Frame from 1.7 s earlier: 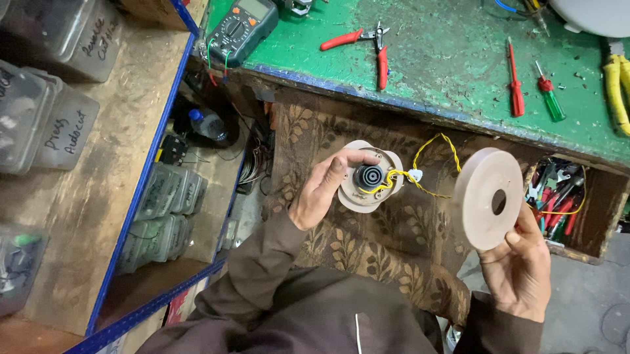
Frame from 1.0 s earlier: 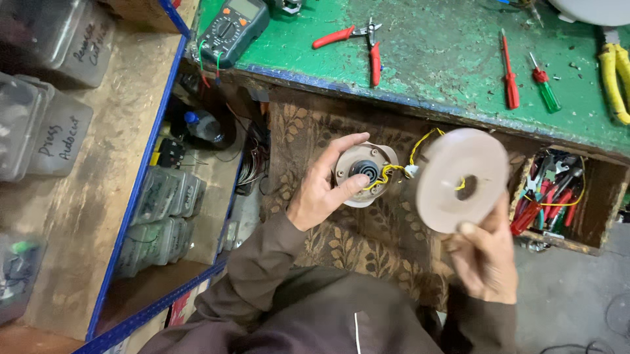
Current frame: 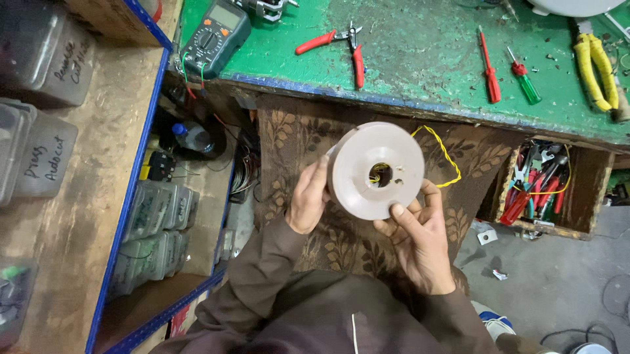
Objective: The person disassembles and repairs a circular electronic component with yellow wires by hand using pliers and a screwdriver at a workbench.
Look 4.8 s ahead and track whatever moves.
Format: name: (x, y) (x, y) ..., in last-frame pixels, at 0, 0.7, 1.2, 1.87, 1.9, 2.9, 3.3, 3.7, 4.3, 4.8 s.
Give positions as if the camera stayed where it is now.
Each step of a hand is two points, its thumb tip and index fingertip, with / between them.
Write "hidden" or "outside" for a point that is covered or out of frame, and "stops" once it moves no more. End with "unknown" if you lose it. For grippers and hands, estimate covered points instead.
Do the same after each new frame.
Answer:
round beige plastic cover with centre hole: (377, 171) (370, 183) (494, 168) (369, 172) (369, 172) (361, 172) (360, 172) (359, 172) (406, 197) (404, 202)
beige connector plate with yellow wires: (376, 176) (371, 186) (351, 172) (372, 177) (372, 177) (362, 175) (362, 175) (359, 176) (405, 186) (402, 200)
left hand: (324, 154)/(351, 149) (349, 165)/(360, 160) (348, 168)/(355, 156) (361, 180)/(340, 133) (359, 177)/(342, 134) (360, 178)/(336, 139) (361, 178)/(339, 145) (343, 158)/(344, 150) (389, 199)/(397, 181) (382, 219)/(398, 203)
right hand: (397, 207)/(415, 182) (405, 201)/(408, 173) (457, 217)/(464, 183) (383, 203)/(397, 180) (383, 203)/(396, 181) (377, 196)/(387, 171) (376, 195)/(387, 170) (372, 195)/(382, 174) (451, 200)/(419, 193) (409, 193)/(413, 185)

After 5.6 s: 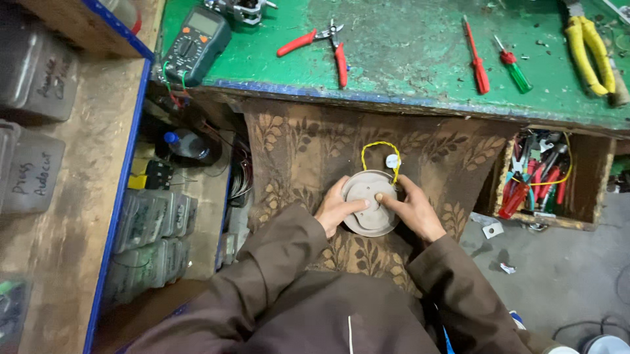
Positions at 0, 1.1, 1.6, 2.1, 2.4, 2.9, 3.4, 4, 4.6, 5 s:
large screwdriver with translucent red handle: (514, 200) (514, 200) (514, 200) (514, 200) (514, 200) (514, 200) (514, 200) (514, 200) (513, 192) (601, 202)
thin red screwdriver: (475, 59) (510, 46) (551, 46) (551, 74) stops
right hand: (372, 197)/(382, 184) (513, 75)/(522, 81) (516, 70)/(521, 65) unknown

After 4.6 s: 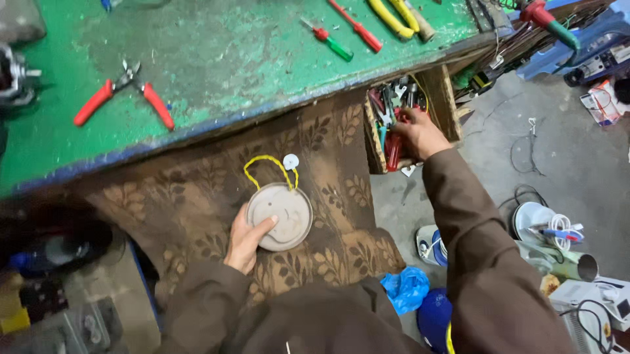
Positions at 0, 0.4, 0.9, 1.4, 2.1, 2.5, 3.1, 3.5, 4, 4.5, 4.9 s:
large screwdriver with translucent red handle: (394, 145) (439, 139) (436, 177) (471, 178) (320, 198) (309, 201) (297, 198) (300, 190) (284, 190) (290, 186) (286, 192)
right hand: (407, 135)/(397, 132) (412, 130)/(397, 132) (398, 181)/(395, 166) (436, 171)/(433, 162) (292, 209)/(291, 204) (285, 210)/(280, 207) (272, 207)/(282, 199) (270, 207)/(280, 196) (263, 209)/(261, 203) (275, 207)/(275, 200) (272, 207)/(277, 206)

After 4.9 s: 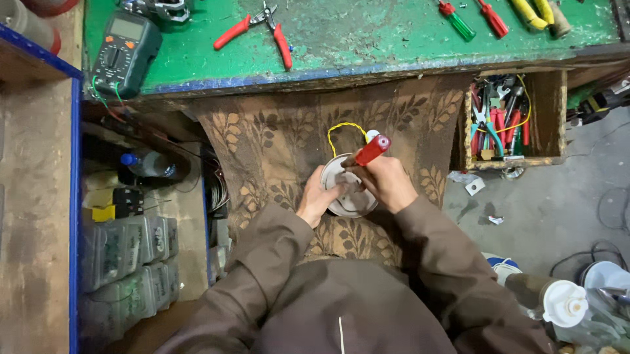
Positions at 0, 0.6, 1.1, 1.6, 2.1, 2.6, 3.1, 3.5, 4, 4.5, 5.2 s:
round beige plastic cover with centre hole: (349, 186) (353, 185) (353, 182) (352, 184) (352, 186) (351, 186) (352, 186) (350, 186) (351, 186) (351, 186) (353, 171)
beige connector plate with yellow wires: (348, 185) (352, 183) (352, 182) (351, 183) (351, 185) (350, 185) (351, 185) (349, 185) (350, 185) (350, 185) (351, 170)
large screwdriver with translucent red handle: (366, 155) outside (389, 4) (379, 140) (359, 152) (361, 150) (495, 156) (419, 182) (416, 178) (407, 176) (408, 146)
left hand: (348, 187)/(340, 174) (350, 185)/(340, 172) (349, 184)/(339, 169) (351, 186)/(339, 174) (349, 187)/(338, 176) (349, 187)/(337, 176) (349, 187)/(339, 175) (348, 187)/(337, 175) (347, 187)/(336, 176) (348, 186)/(337, 175) (353, 171)/(340, 162)
right hand: (349, 167)/(353, 167) (415, 57)/(422, 51) (413, 40)/(419, 34) (381, 181)/(381, 175) (369, 189)/(372, 182) (369, 188)/(372, 182) (429, 177)/(425, 169) (379, 188)/(375, 182) (378, 184)/(372, 179) (374, 187)/(371, 181) (372, 167)/(383, 166)

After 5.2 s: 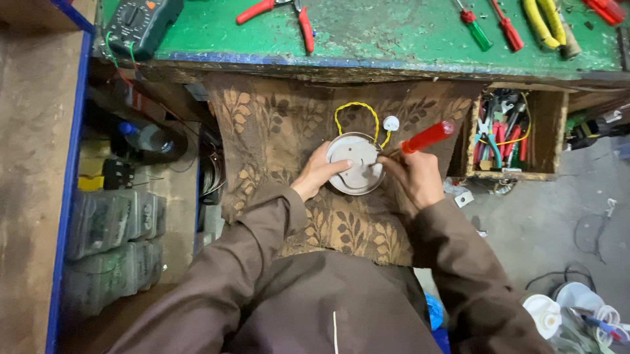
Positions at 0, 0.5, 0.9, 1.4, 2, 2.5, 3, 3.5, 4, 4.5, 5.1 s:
large screwdriver with translucent red handle: (414, 144) (411, 154) (415, 145) (409, 134) (403, 138) (407, 140) (403, 141) (498, 67) (420, 10) (530, 20) (526, 0)
small green and red screwdriver: (472, 26) (472, 26) (472, 26) (472, 26) (472, 26) (472, 26) (472, 26) (472, 26) (472, 26) (472, 26) (490, 0)
right hand: (377, 161)/(387, 162) (374, 161)/(385, 158) (371, 161)/(371, 155) (368, 159)/(376, 159) (380, 159)/(380, 155) (383, 161)/(384, 157) (377, 159)/(379, 154) (463, 98)/(460, 86) (415, 49)/(412, 43) (504, 52)/(503, 50) (496, 27)/(504, 28)

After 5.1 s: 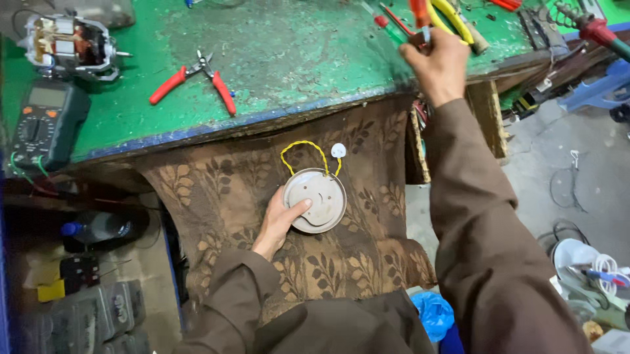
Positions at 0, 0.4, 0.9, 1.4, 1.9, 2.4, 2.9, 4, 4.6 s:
round beige plastic cover with centre hole: (315, 201) (316, 201) (316, 201) (316, 201) (313, 200) (315, 200) (317, 201) (316, 202) (215, 190)
beige connector plate with yellow wires: (314, 200) (315, 200) (315, 200) (314, 200) (312, 200) (314, 199) (316, 200) (315, 201) (212, 192)
large screwdriver with translucent red handle: (421, 18) (444, 14) (401, 40) (395, 34) (177, 80) (245, 9) (265, 49) (314, 67) (314, 67)
thin red screwdriver: (400, 23) (399, 24) (395, 38) stops
small green and red screwdriver: (388, 27) (404, 16) (377, 52) (377, 52) (377, 52) (377, 52) (377, 52) (410, 36) (388, 66)
red-handled wire cutters: (198, 78) (198, 78) (198, 78) (198, 78) (190, 75) (234, 16) (207, 79) stops
left hand: (308, 201)/(301, 185) (309, 201)/(302, 185) (310, 203)/(301, 186) (307, 203)/(298, 190) (307, 202)/(299, 186) (307, 202)/(301, 192) (310, 202)/(302, 188) (309, 203)/(303, 184) (202, 197)/(190, 162)
right hand: (403, 46)/(411, 45) (416, 38)/(426, 40) (393, 70)/(408, 75) (382, 65)/(394, 61) (212, 97)/(243, 85) (269, 40)/(288, 44) (294, 74)/(291, 67) (419, 56)/(425, 45) (358, 134)/(354, 120)

